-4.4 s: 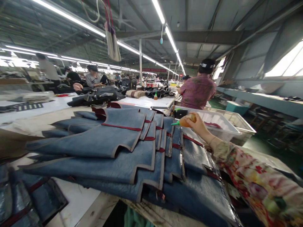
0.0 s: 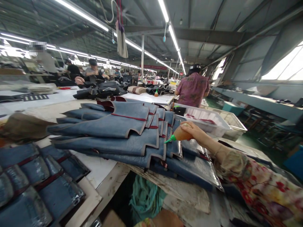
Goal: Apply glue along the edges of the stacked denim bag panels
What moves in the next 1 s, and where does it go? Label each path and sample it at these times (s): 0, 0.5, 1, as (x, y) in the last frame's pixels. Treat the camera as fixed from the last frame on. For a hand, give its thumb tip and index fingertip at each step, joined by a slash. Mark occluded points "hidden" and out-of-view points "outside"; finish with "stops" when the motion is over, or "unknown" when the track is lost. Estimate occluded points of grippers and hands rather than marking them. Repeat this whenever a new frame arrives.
amber glue bottle with green nozzle: (182, 134) (184, 139) (184, 147)
right hand: (181, 126)/(180, 125) (184, 132)/(181, 130) (185, 142)/(182, 134)

